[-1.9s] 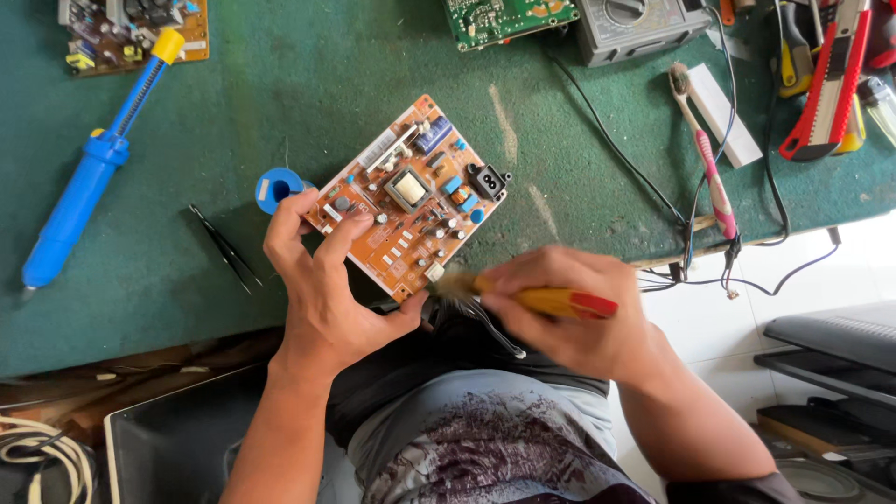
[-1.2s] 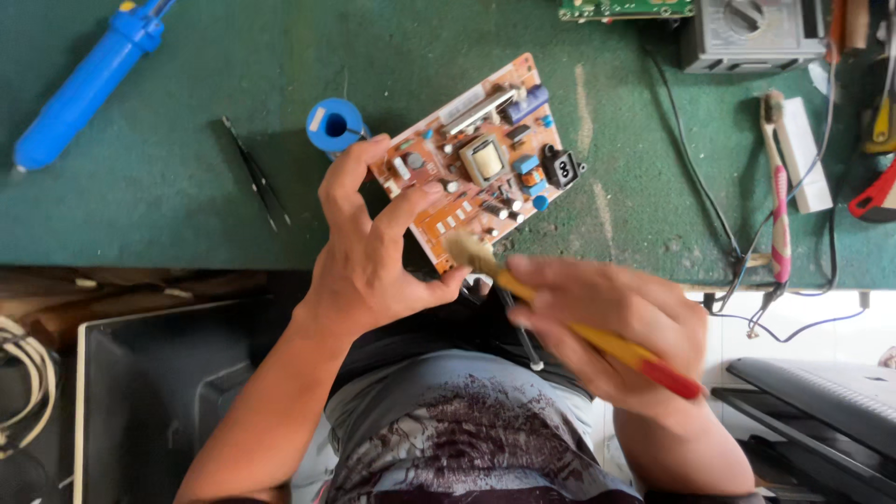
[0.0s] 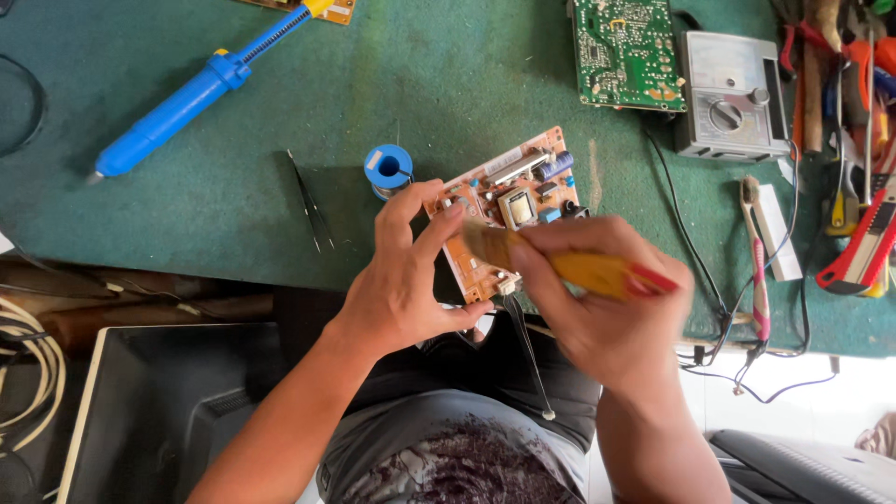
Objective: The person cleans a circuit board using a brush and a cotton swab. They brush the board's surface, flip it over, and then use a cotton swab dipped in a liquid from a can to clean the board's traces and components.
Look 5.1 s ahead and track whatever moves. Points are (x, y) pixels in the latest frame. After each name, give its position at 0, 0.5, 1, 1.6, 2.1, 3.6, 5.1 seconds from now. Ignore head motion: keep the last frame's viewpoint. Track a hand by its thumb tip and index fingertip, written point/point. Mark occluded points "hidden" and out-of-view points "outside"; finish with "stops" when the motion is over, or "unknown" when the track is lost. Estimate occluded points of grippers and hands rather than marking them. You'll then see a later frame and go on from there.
orange and green circuit board with cable: (507, 207) (501, 190) (510, 215) (544, 199) (551, 186) (535, 212) (496, 200)
yellow paintbrush with red tip: (567, 265) (525, 239) (596, 305) (798, 262) (819, 299) (723, 213) (655, 203)
left hand: (486, 313)/(459, 218) (490, 314)/(443, 210) (489, 313)/(459, 200) (475, 239)/(459, 164) (443, 194)/(539, 248) (456, 172)/(520, 257) (462, 246)/(443, 258)
right hand: (520, 257)/(538, 245) (472, 236)/(487, 235) (563, 307)/(570, 314) (800, 258)/(791, 264) (805, 303)/(807, 313) (688, 207)/(700, 207) (729, 258)/(730, 243)

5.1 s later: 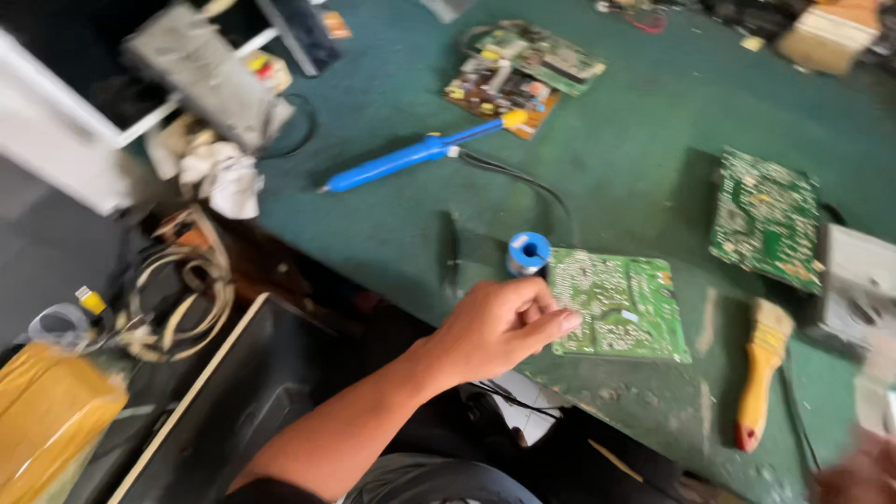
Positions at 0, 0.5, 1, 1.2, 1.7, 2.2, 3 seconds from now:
left hand: (578, 332)/(553, 337) (471, 154)/(463, 135) (355, 86)/(322, 36) (356, 85)/(324, 29) (357, 83)/(325, 33) (358, 84)/(330, 51) (357, 86)/(326, 40)
right hand: (834, 447)/(838, 432) (740, 388)/(750, 380) (738, 386)/(749, 382) (735, 386)/(748, 383) (735, 387)/(748, 383) (737, 391)/(753, 388) (741, 391)/(753, 388)

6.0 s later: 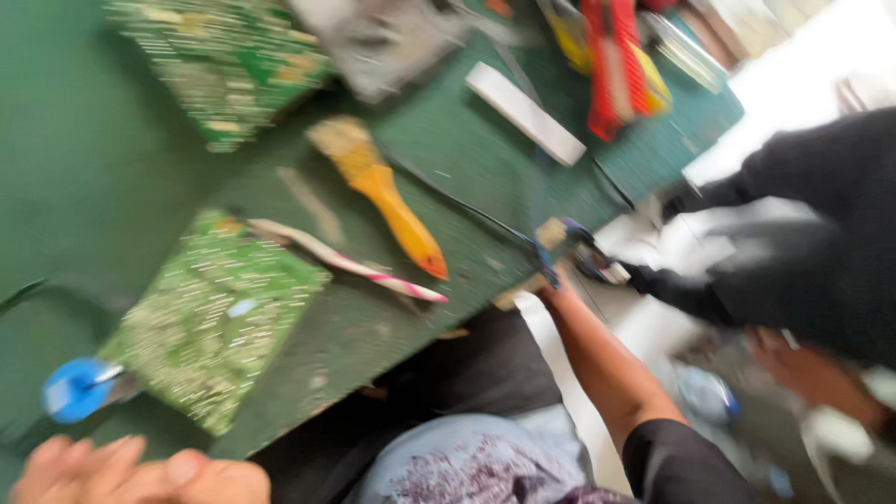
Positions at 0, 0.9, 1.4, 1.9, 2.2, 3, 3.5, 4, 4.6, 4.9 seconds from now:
pink and white toothbrush: (350, 263) (350, 263) (350, 263) (350, 263) (350, 263) (350, 263) (353, 246) (468, 406) (400, 398) (396, 403)
white thinner can with blue cap: hidden hidden hidden hidden (562, 303) (473, 478) (336, 467) (341, 453) (326, 468) (320, 475)
right hand: (505, 260)/(508, 259) (320, 145)/(315, 157) (427, 128)/(408, 156) (518, 193)/(479, 202) (556, 324)/(578, 304) outside/(468, 438) (396, 287)/(392, 258) (482, 414)/(481, 391) (417, 404)/(410, 394) (415, 407)/(406, 399)

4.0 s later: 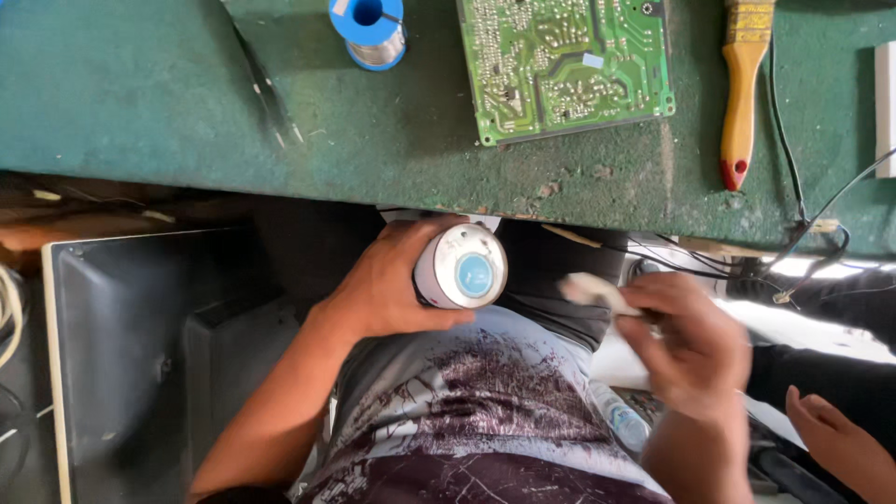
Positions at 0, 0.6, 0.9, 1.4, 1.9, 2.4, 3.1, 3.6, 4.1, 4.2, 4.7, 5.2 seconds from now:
orange and green circuit board with cable: (564, 56) (564, 56) (564, 56) (564, 56) (564, 56) (564, 56) (564, 56) (564, 56) (583, 26) (585, 28) (570, 76) (572, 80)
pink and white toothbrush: (630, 308) (534, 261) (525, 263) (520, 263) (524, 264) (524, 265) (554, 286) (554, 295) (589, 283) (610, 278) (663, 219) (581, 228)
white thinner can with blue cap: (456, 267) (426, 272) (423, 273) (423, 273) (421, 275) (424, 272) (209, 252) outside outside stops
left hand: (472, 328)/(461, 220) (435, 321)/(454, 232) (435, 320)/(453, 236) (439, 311)/(457, 231) (438, 312)/(457, 236) (433, 319)/(453, 233) (268, 343)/(156, 174) outside (507, 169)/outside (505, 162)/outside (502, 202)/(488, 18) (505, 211)/(484, 31)
right hand: (619, 324)/(639, 304) (537, 277)/(539, 265) (530, 279)/(531, 266) (523, 282)/(525, 270) (528, 282)/(530, 269) (527, 286)/(531, 277) (556, 308)/(556, 287) (552, 314)/(551, 296) (587, 311)/(594, 285) (607, 308)/(617, 281) (666, 257)/(679, 237) (618, 263)/(613, 256)

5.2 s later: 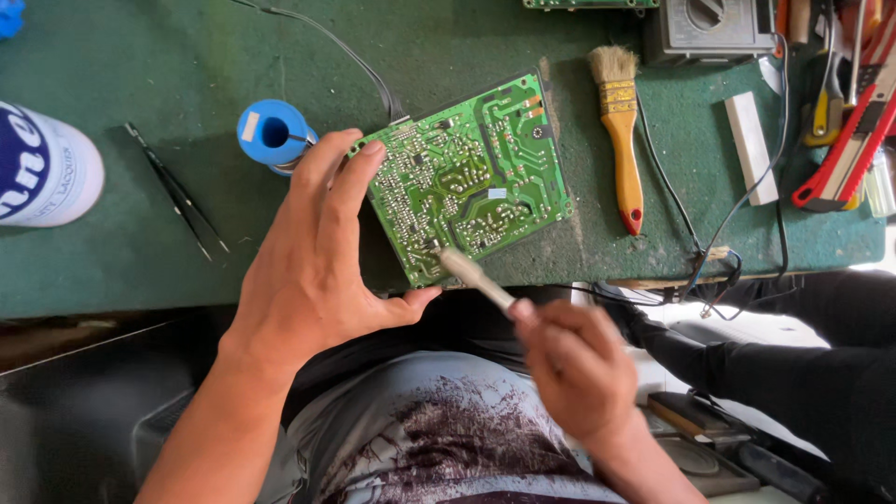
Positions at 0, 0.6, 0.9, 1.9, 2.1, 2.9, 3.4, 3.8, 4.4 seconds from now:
orange and green circuit board with cable: (466, 182) (470, 185) (472, 181) (467, 185) (471, 184) (483, 195) (480, 207) (480, 202) (483, 198)
pink and white toothbrush: (504, 300) (535, 287) (562, 271) (511, 276) (551, 239) (523, 221) (485, 239) (497, 153) (484, 231)
left hand: (434, 293)/(377, 163) (434, 292)/(388, 178) (434, 289)/(389, 177) (436, 292)/(384, 175) (435, 291)/(387, 173) (438, 298)/(382, 177) (429, 296)/(376, 174) (430, 297)/(378, 170) (437, 296)/(378, 183)
right hand: (543, 324)/(537, 320) (545, 317)/(560, 331) (560, 311)/(569, 320) (522, 303)/(535, 327) (555, 280)/(552, 275) (553, 237)/(552, 264) (521, 240)/(515, 244) (535, 176)/(519, 170) (522, 259)/(513, 257)

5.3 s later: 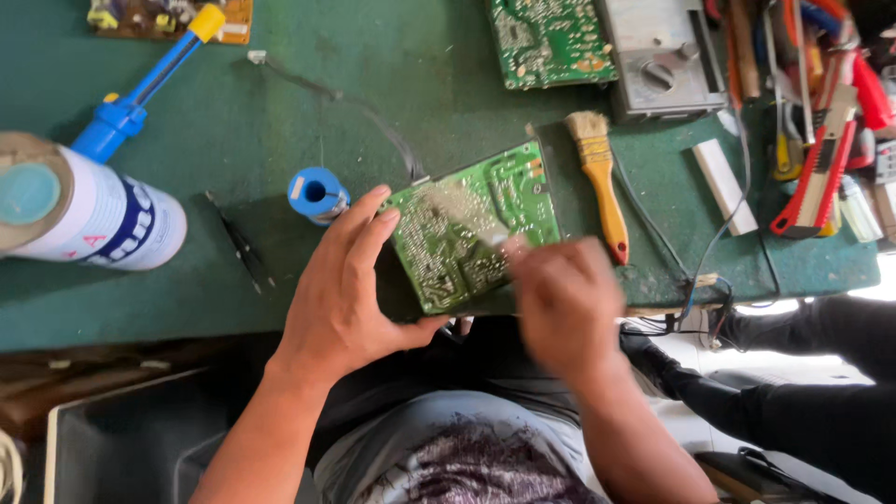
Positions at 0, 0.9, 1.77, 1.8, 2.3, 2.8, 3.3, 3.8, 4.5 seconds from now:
pink and white toothbrush: (501, 242) (637, 240) (479, 284) (503, 257) (489, 252) (523, 269) (563, 287) (560, 298) (527, 285)
left hand: (451, 314)/(392, 225) (441, 319)/(389, 222) (448, 317)/(392, 221) (448, 318)/(392, 220) (445, 315)/(397, 217) (442, 317)/(393, 214) (441, 328)/(377, 197) (436, 328)/(383, 199) (430, 331)/(382, 201)
right hand: (507, 276)/(508, 275) (633, 271)/(652, 239) (509, 307)/(492, 294) (521, 286)/(509, 273) (520, 263)/(512, 256) (529, 297)/(543, 305) (565, 315)/(566, 310) (572, 328)/(571, 313) (556, 291)/(557, 290)

